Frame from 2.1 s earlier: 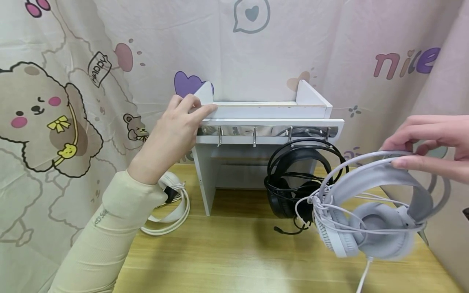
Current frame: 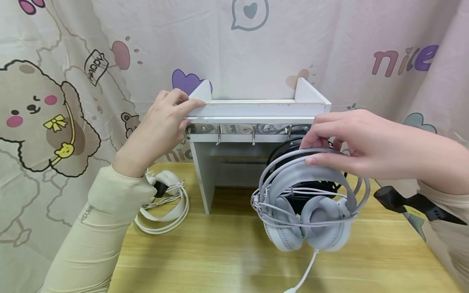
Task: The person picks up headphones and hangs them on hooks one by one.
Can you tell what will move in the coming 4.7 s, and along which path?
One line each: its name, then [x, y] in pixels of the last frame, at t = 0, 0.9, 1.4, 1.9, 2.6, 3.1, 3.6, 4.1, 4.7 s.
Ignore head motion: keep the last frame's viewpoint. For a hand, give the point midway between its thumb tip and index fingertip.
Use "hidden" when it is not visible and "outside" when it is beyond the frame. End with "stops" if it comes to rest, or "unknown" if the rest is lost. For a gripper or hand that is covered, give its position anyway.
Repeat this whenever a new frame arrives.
grey headset with microphone: [309, 203] [289, 200] [276, 208] [264, 214] [236, 201] [236, 188] [229, 179] [228, 179] [226, 190]
right hand: [305, 161] [279, 158] unknown

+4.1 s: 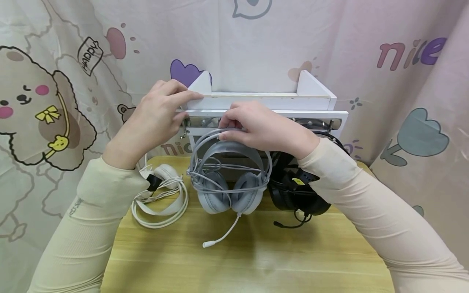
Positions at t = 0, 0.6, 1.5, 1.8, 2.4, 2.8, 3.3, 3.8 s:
grey headset with microphone: [229, 175] [227, 187] [230, 178] [230, 172] [233, 169] stops
right hand: [216, 136] [207, 148] [221, 141] [223, 137] stops

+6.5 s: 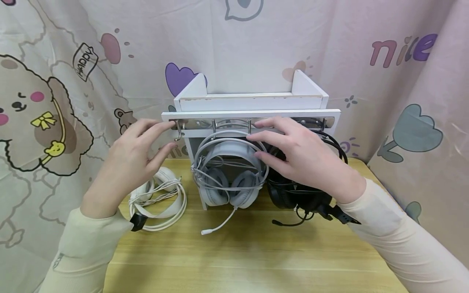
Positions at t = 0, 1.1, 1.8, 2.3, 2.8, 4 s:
left hand: [167, 134] [146, 143] [137, 153] [130, 167] [129, 185] [129, 212]
right hand: [248, 149] [286, 127] [309, 109] [314, 104] [314, 104] [310, 104]

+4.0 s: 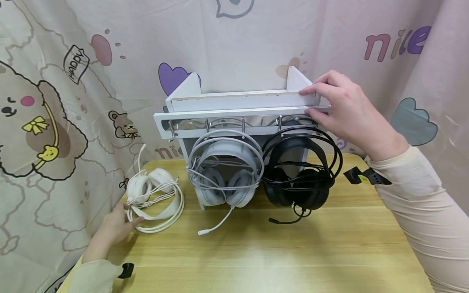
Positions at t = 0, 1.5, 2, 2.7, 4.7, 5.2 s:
white headset with microphone: [154, 199] [147, 199] [145, 199] [138, 199] [128, 206] [127, 204]
left hand: [127, 214] [112, 228] [113, 232] [102, 223] [78, 189] [83, 186]

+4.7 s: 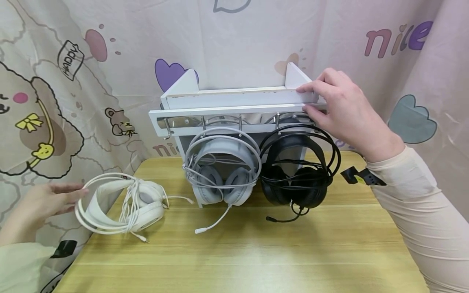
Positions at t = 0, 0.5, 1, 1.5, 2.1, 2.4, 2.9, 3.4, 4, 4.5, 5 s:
white headset with microphone: [125, 204] [123, 202] [127, 200] [129, 199] [130, 200] [129, 200] [128, 199] [129, 199] [133, 199] [138, 196] [140, 191]
left hand: [73, 188] [79, 184] [87, 179] [95, 173] [102, 172] [105, 171] [107, 169] [108, 169] [113, 167] [117, 162] [118, 158]

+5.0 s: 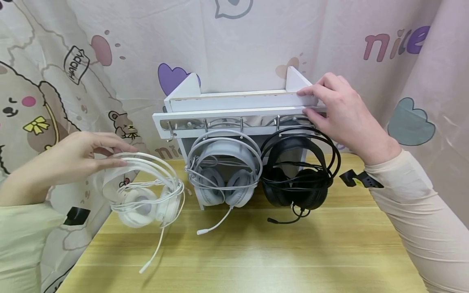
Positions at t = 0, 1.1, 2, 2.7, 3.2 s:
white headset with microphone: [144, 192] [147, 179] [151, 173] [157, 172] [158, 171]
left hand: [122, 159] [131, 142] [141, 131] stops

